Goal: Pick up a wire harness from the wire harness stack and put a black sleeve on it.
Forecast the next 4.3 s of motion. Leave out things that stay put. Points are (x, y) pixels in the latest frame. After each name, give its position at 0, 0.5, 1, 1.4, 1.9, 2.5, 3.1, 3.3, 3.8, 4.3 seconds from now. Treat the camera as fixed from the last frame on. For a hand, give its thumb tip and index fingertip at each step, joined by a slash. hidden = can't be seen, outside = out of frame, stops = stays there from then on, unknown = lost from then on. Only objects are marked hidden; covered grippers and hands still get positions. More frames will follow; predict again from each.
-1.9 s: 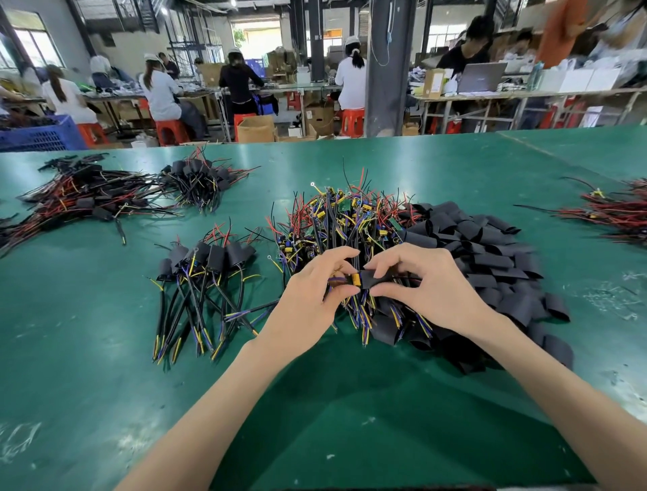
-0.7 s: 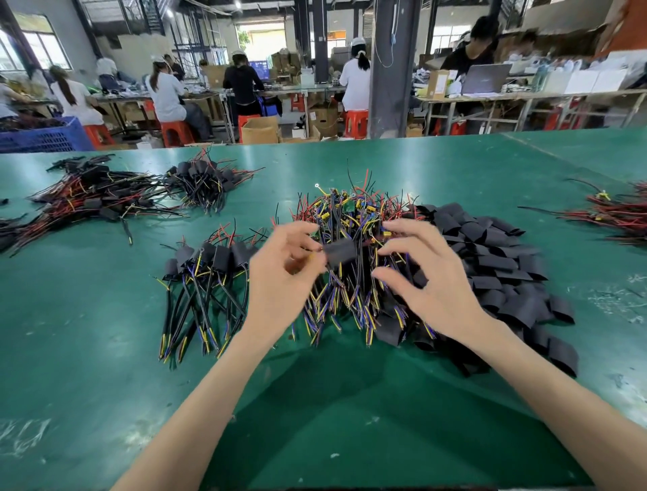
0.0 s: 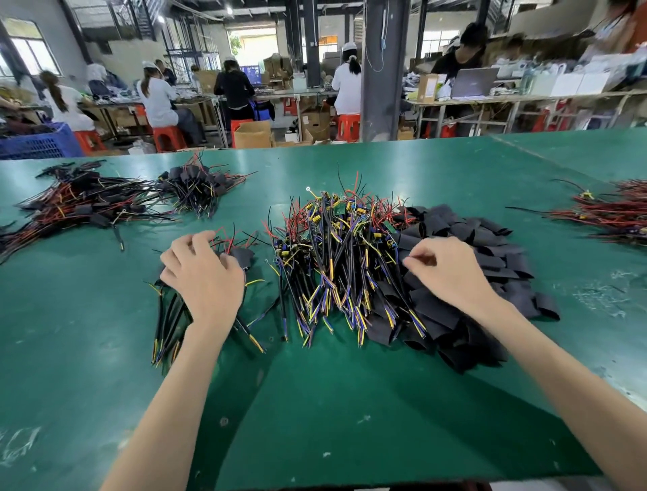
multicolored wire harness: hidden hidden (360, 225) (317, 172) (315, 251) (317, 262) (324, 269) (326, 269) (329, 270) (340, 279)
black sleeve: hidden hidden hidden hidden (401, 261) (390, 280) (397, 258) (401, 254) (393, 259) (361, 280)
left hand: (220, 260)/(209, 239) (326, 240)/(346, 231) (369, 206)/(374, 206) (320, 156)/(338, 173) (291, 268)/(321, 240) (319, 255)/(328, 256) (325, 263)/(335, 262) (326, 265)/(337, 263) (325, 266)/(334, 265) (331, 291)/(357, 242)
right hand: (405, 259)/(408, 264) (406, 240)/(409, 256) (375, 254)/(383, 269) (404, 352)/(392, 318) (411, 258)/(396, 246) (387, 279)/(388, 259) (396, 268)/(396, 251) (398, 264)/(400, 248) (396, 267)/(389, 249) (363, 296)/(363, 268)

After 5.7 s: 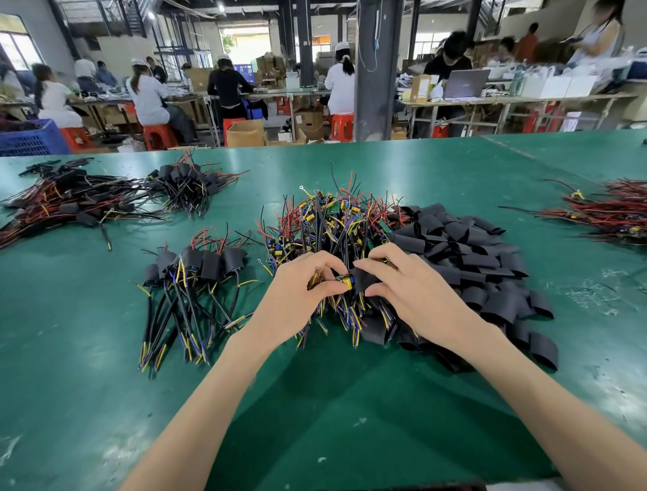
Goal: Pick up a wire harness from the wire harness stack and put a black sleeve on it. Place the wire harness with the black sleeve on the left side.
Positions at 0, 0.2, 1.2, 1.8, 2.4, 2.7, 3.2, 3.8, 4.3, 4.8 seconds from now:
multicolored wire harness: (342, 281) (341, 282) (339, 280) (341, 279) (339, 283) (248, 230) hidden hidden hidden hidden
black sleeve: (365, 280) (362, 283) (361, 282) (360, 282) (358, 285) (269, 209) hidden hidden hidden hidden
left hand: (343, 285)/(346, 274) (346, 286)/(343, 272) (345, 286)/(337, 270) (345, 286)/(344, 277) (341, 283)/(344, 275) (254, 224)/(254, 221) (195, 272)/(172, 264) (224, 281)/(231, 257) (264, 234)/(269, 222) (353, 200)/(339, 199)
right hand: (367, 289)/(362, 265) (362, 291)/(357, 267) (364, 291)/(354, 268) (362, 286)/(354, 266) (354, 290)/(351, 268) (417, 253)/(415, 241) (417, 257)/(415, 254) (428, 250)/(432, 247) (420, 273)/(393, 253) (402, 263)/(402, 255)

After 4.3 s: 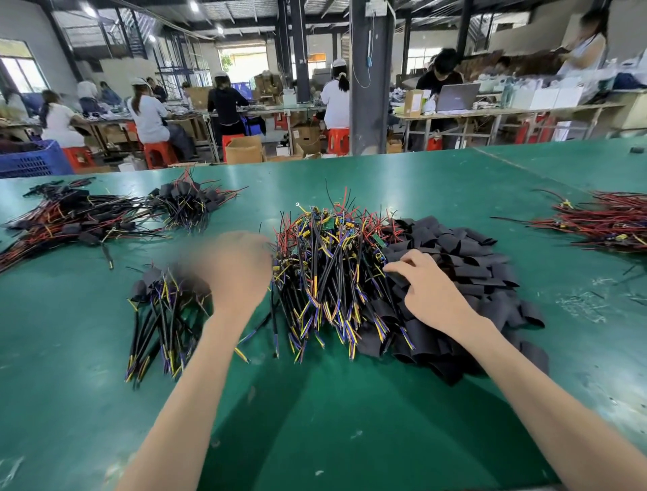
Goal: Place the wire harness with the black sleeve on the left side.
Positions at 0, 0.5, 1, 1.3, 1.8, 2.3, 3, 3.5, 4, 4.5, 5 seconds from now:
multicolored wire harness: hidden (338, 226) (362, 202) (367, 204) (369, 209) (364, 203) (331, 210) (336, 219) (322, 162) (303, 256) (316, 284)
black sleeve: hidden (401, 275) (399, 277) (399, 276) (385, 262) (385, 257) (379, 265) (377, 258) (388, 257) (386, 263) (388, 273)
left hand: (261, 251)/(266, 239) (347, 216)/(333, 215) (353, 185)/(350, 177) (375, 212)/(369, 209) (386, 213)/(363, 219) (386, 207)/(365, 210) (349, 210)/(325, 220) (359, 194)/(350, 212) (339, 149)/(347, 156) (311, 250)/(312, 253) (323, 281)/(326, 282)
right hand: (413, 285)/(387, 267) (396, 276)/(396, 268) (390, 284)/(390, 262) (396, 277)/(391, 264) (388, 269)/(371, 241) (395, 262)/(370, 234) (383, 271)/(354, 251) (383, 266)/(352, 238) (382, 261)/(385, 219) (370, 265)/(374, 237) (370, 288)/(369, 243)

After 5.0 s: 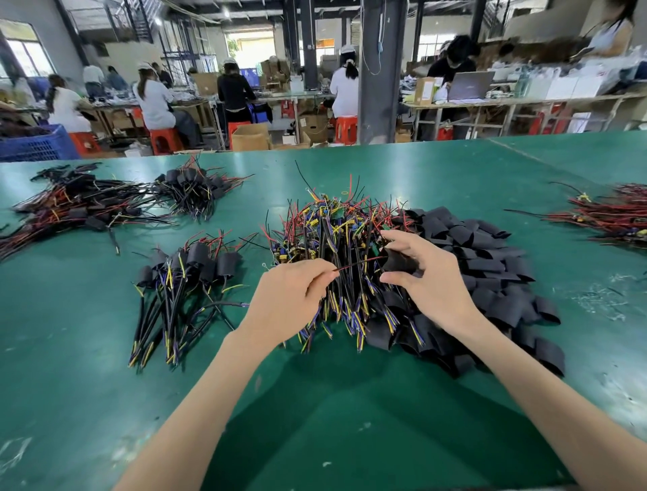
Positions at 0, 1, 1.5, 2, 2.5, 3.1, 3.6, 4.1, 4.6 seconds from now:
multicolored wire harness: (326, 273) (335, 301) (338, 277) (346, 287) (349, 295) (344, 285) (343, 283) (346, 284) (343, 290)
black sleeve: (399, 263) (378, 288) (401, 268) (374, 283) (376, 292) (366, 287) (370, 279) (372, 282) (366, 289)
left hand: (332, 270)/(335, 271) (345, 306)/(354, 244) (334, 280)/(331, 278) (344, 285)/(337, 288) (347, 293)/(341, 293) (347, 277)/(348, 269) (343, 289)/(333, 268) (343, 283)/(340, 285) (346, 290)/(336, 293)
right hand: (380, 279)/(381, 232) (375, 286)/(375, 286) (387, 272)/(389, 260) (363, 298)/(362, 266) (363, 305)/(356, 278) (361, 296)/(362, 271) (358, 290)/(364, 267) (359, 293)/(360, 268) (357, 300)/(357, 277)

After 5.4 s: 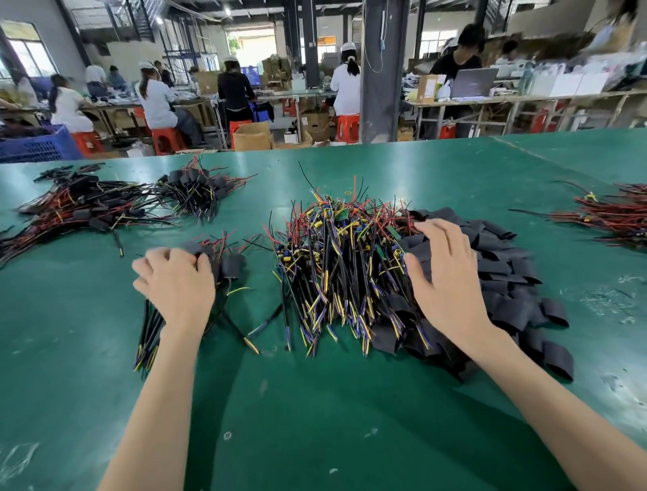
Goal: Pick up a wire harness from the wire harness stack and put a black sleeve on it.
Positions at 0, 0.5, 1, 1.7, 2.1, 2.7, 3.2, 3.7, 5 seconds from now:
multicolored wire harness: hidden hidden (323, 218) (307, 202) (297, 230) (314, 267) (316, 264) (325, 268) (349, 289)
black sleeve: hidden hidden hidden hidden (398, 278) (396, 282) (398, 266) (400, 262) (400, 270)
left hand: (199, 256)/(188, 265) (274, 215)/(267, 214) (330, 202)/(313, 208) (312, 146)/(321, 146) (319, 202)/(306, 205) (312, 271)/(323, 261) (314, 265)/(321, 256) (320, 268)/(330, 258) (359, 306)/(354, 261)
right hand: (410, 256)/(418, 228) (426, 259)/(415, 248) (451, 363)/(439, 331) (394, 260)/(400, 245) (382, 286)/(390, 266) (394, 286)/(387, 265) (390, 278)/(391, 252) (391, 273)/(392, 254) (395, 268)/(397, 270)

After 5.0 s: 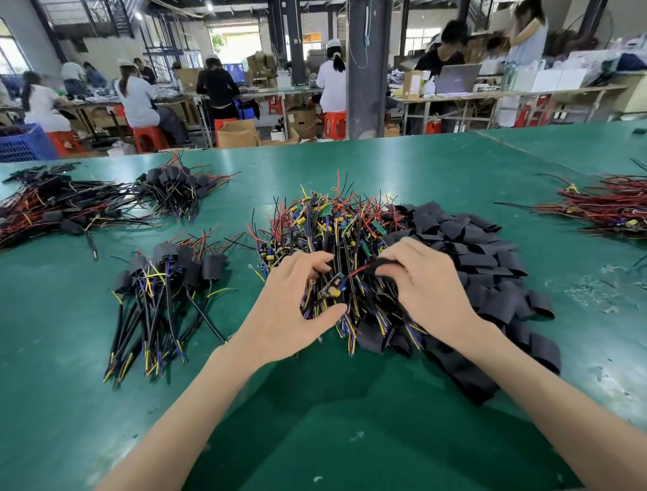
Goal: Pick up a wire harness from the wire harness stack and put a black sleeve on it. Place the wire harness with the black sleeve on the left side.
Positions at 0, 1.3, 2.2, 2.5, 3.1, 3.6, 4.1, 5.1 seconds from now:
multicolored wire harness: (333, 288) (336, 273) (340, 276) (340, 284) (336, 291) (187, 229) hidden hidden
black sleeve: (385, 266) (370, 274) (373, 275) (373, 282) (358, 289) (207, 213) hidden hidden
left hand: (343, 305)/(337, 258) (322, 274)/(327, 280) (328, 278)/(333, 280) (329, 281)/(332, 284) (335, 284)/(332, 290) (184, 224)/(187, 239) (176, 253)/(158, 240) (299, 187)/(302, 180)
right hand: (380, 264)/(382, 266) (367, 287)/(364, 260) (365, 282)/(357, 261) (364, 289)/(355, 267) (353, 297)/(346, 271) (411, 252)/(399, 232) (416, 261)/(410, 241) (419, 250)/(413, 238)

